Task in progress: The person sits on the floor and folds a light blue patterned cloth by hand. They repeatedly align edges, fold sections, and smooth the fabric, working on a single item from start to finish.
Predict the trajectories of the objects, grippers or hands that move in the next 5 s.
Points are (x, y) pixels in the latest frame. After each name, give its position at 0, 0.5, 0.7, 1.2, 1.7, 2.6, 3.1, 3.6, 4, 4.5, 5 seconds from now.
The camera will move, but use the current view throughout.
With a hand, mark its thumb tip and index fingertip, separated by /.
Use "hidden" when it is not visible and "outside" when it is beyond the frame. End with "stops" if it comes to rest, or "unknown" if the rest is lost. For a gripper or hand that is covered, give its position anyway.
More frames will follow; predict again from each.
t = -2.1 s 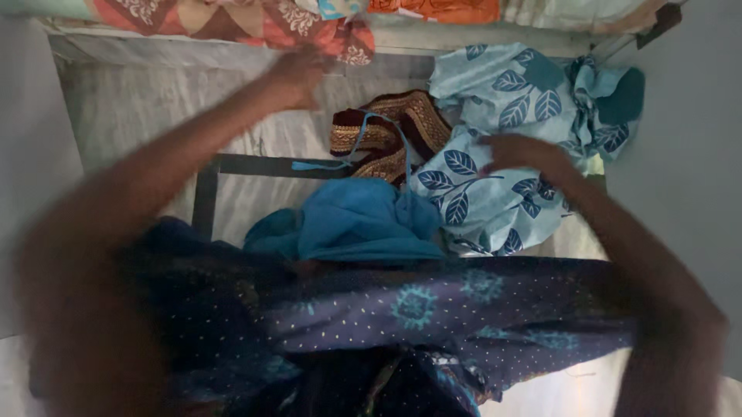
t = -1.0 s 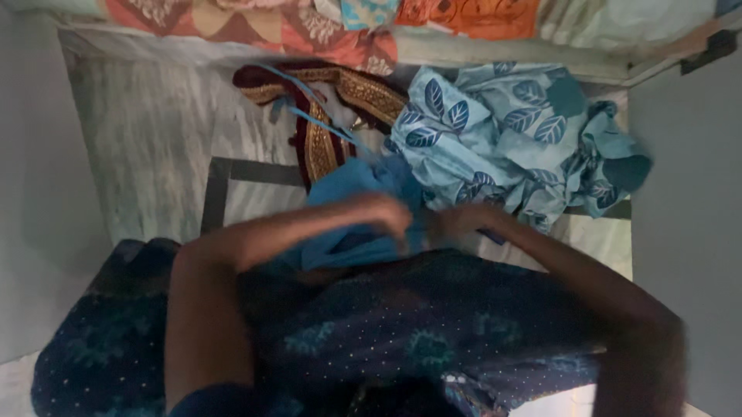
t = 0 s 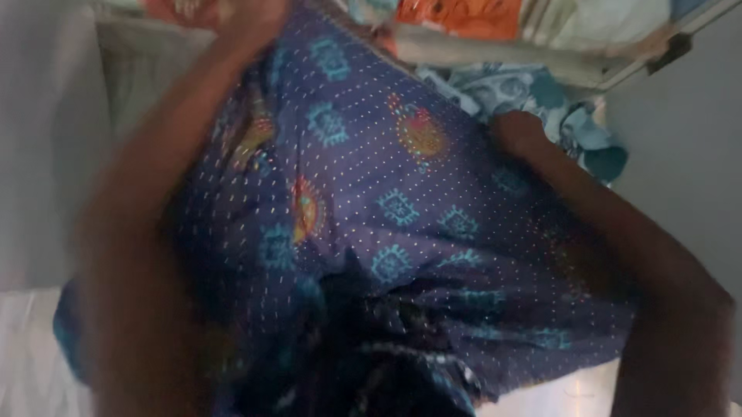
light blue leaf-patterned curtain: (522, 110) (522, 110) (522, 110) (522, 110) (522, 110) (522, 110) (522, 110) (522, 110) (522, 110) (522, 110) (498, 146)
maroon cloth with gold trim: (345, 110) (345, 110) (345, 110) (339, 94) (330, 93) (341, 116) (330, 95) (334, 83) (337, 78) (345, 85) (330, 78)
left hand: (297, 41)/(291, 35) (289, 158)/(279, 155) (336, 96)/(335, 90) (329, 104)/(326, 101) (369, 133)/(367, 134) (316, 101)/(287, 76) (282, 60)/(252, 38) (315, 48)/(297, 32) (328, 24)/(315, 14) (330, 34)/(323, 23) (298, 25)/(291, 9)
right hand: (492, 142)/(498, 143) (458, 162)/(465, 162) (442, 104)/(449, 101) (427, 156)/(425, 132) (442, 150)/(439, 122) (399, 161)/(402, 156) (347, 183)/(349, 169) (362, 178)/(367, 175) (320, 206)/(326, 202) (349, 162)/(343, 157) (454, 125)/(473, 111)

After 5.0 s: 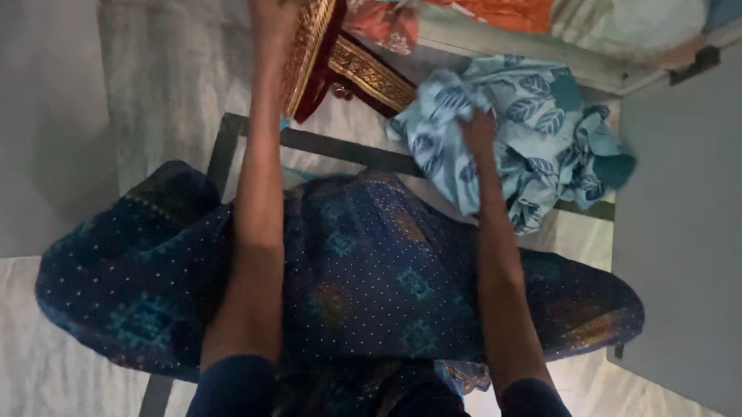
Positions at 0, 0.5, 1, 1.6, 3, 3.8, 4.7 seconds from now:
light blue leaf-patterned curtain: (510, 137) (490, 119) (426, 109) (419, 112) (435, 112) (435, 98) (446, 127)
maroon cloth with gold trim: (330, 60) (299, 88) stops
left hand: (304, 1)/outside (419, 75)/(413, 52) (266, 1)/outside (424, 138)/(428, 131) (387, 45)/(387, 35) (430, 79)/(423, 30) (444, 68)/(446, 52)
right hand: (452, 115)/(471, 102) (426, 94)/(447, 52) (467, 144)/(493, 109) (525, 84)/(529, 83) (548, 56)/(590, 39) (506, 52)/(520, 39) (436, 101)/(460, 59)

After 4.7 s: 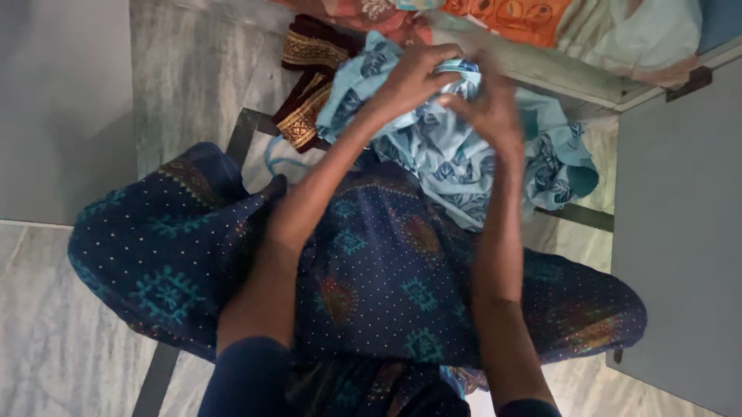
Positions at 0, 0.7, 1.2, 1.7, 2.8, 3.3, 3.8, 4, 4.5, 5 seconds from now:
light blue leaf-patterned curtain: (452, 133) (492, 132) (462, 139) (477, 131) (500, 139) (512, 126) (470, 153) (469, 152) (481, 136) (501, 122)
left hand: (455, 75)/(457, 59) (409, 80)/(407, 65) (449, 64)/(458, 53) (438, 90)/(436, 63) (462, 122)/(462, 105) (424, 63)/(425, 50) (456, 76)/(464, 61) (468, 85)/(480, 67) (432, 72)/(458, 45) (386, 51)/(388, 31)
right hand: (445, 107)/(471, 67) (656, 80)/(666, 62) (454, 92)/(481, 53) (549, 59)/(546, 66) (607, 67)/(630, 64) (733, 110)/(730, 106) (448, 107)/(483, 40) (465, 99)/(484, 65) (542, 78)/(557, 55) (721, 117)/(708, 113)

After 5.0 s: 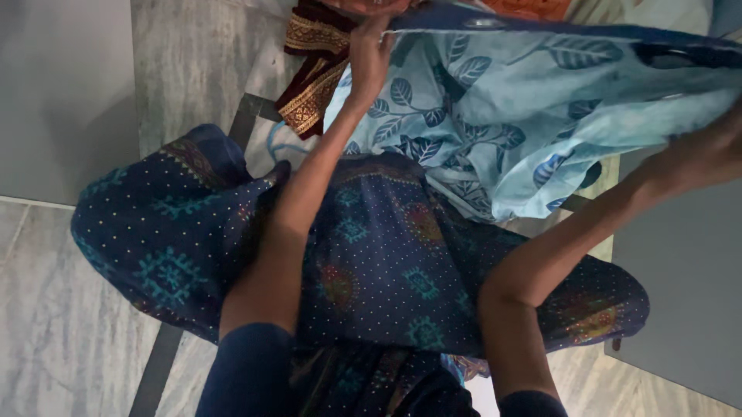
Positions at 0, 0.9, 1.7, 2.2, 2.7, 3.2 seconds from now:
light blue leaf-patterned curtain: (510, 110) (488, 136) (522, 125) (488, 111) (480, 104) (476, 124)
left hand: (393, 36)/(396, 14) (466, 67)/(469, 49) (452, 174)/(454, 163) (425, 65)/(441, 22) (402, 1)/outside (461, 82)/(477, 55)
right hand: (741, 106)/(726, 102) (530, 50)/(537, 45) (489, 66)/(492, 39) (593, 56)/(626, 32) (593, 49)/(647, 22) (505, 49)/(518, 26)

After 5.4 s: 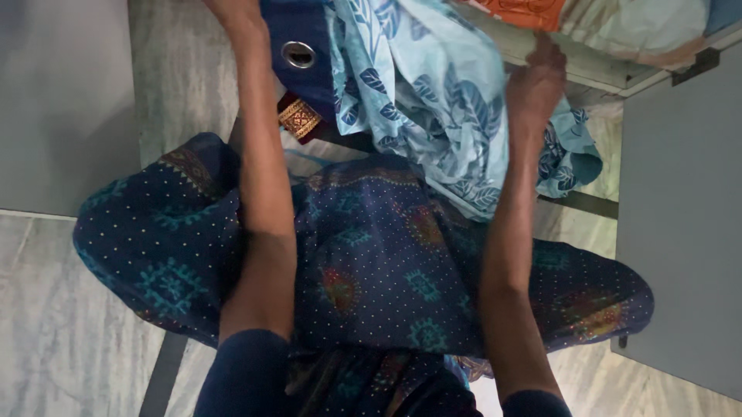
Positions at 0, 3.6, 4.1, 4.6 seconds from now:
light blue leaf-patterned curtain: (423, 98) (423, 97) (430, 112) (417, 99)
right hand: (524, 70)/(534, 39) (498, 61)/(500, 48) (369, 113)/(370, 101) (461, 69)/(467, 63)

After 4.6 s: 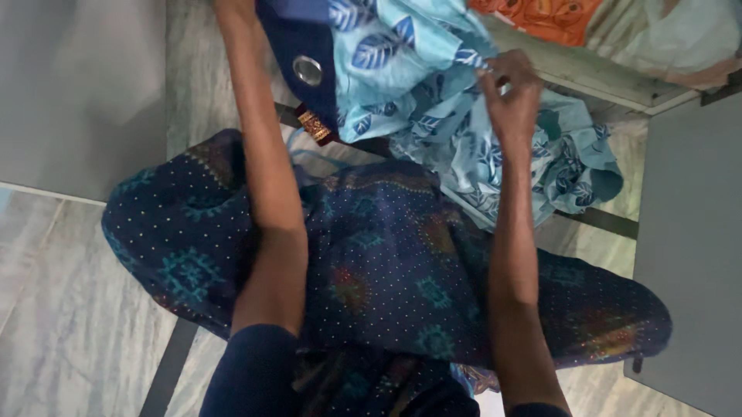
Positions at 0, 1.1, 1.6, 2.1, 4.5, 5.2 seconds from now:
light blue leaf-patterned curtain: (435, 104) (459, 119) (474, 134) (430, 103) (415, 115) (417, 131)
right hand: (480, 75)/(486, 69) (549, 73)/(540, 67) (485, 75)/(483, 70) (454, 138)/(486, 83) (519, 139)/(523, 129) (396, 99)/(403, 72)

